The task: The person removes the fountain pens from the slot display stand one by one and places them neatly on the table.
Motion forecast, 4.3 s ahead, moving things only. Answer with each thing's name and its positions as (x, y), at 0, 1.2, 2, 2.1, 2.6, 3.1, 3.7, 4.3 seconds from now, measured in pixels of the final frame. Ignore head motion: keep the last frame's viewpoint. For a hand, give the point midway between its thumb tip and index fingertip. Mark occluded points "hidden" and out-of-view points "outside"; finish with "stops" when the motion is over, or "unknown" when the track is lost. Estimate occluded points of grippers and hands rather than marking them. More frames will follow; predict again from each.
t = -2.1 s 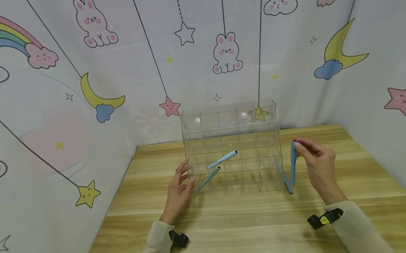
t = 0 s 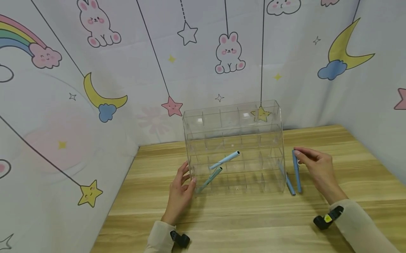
right hand: (288, 149) (287, 151) (286, 152) (286, 152) (285, 153) (283, 155) stops

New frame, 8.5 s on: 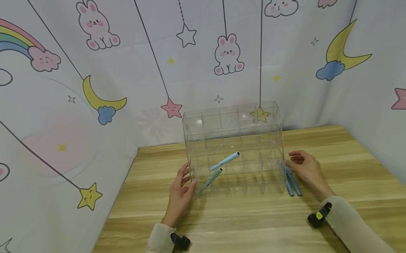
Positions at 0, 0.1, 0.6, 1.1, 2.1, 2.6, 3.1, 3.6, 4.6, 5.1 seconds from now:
right hand: (281, 156) (282, 156) (283, 154) (284, 151) (280, 149) (278, 149) (276, 151) (275, 151) (272, 151) (268, 153)

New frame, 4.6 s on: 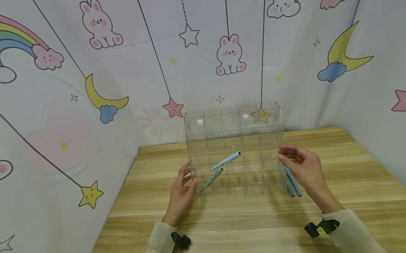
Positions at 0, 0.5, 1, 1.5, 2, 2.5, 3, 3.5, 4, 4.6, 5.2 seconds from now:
right hand: (274, 152) (269, 153) (261, 152) (255, 154) (251, 155) (248, 156) (246, 156) (242, 156) (239, 157) (236, 157) (235, 156)

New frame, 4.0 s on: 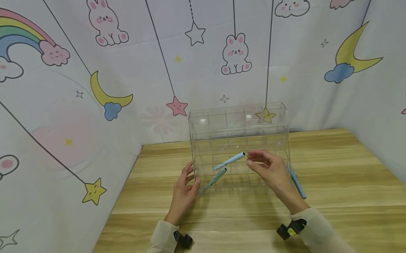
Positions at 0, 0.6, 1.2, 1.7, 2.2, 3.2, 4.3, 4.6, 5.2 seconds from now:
pale blue fountain pen: (230, 161) (230, 161) (230, 161) (230, 161) (229, 160) (231, 160) (235, 158) (236, 158) (238, 157)
right hand: (243, 157) (240, 157) (239, 156) (238, 155) (238, 156) (239, 156) (244, 153) (245, 152) (248, 150)

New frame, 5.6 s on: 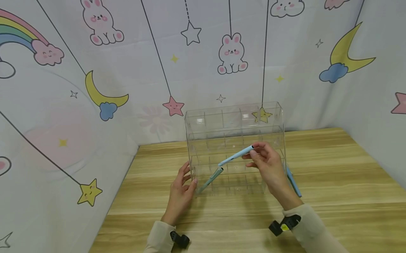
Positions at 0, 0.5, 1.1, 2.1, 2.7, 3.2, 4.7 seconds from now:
pale blue fountain pen: (236, 155) (237, 155) (239, 153) (243, 151) (246, 154) (249, 154) (254, 157)
right hand: (245, 149) (247, 148) (250, 146) (255, 143) (257, 142) stops

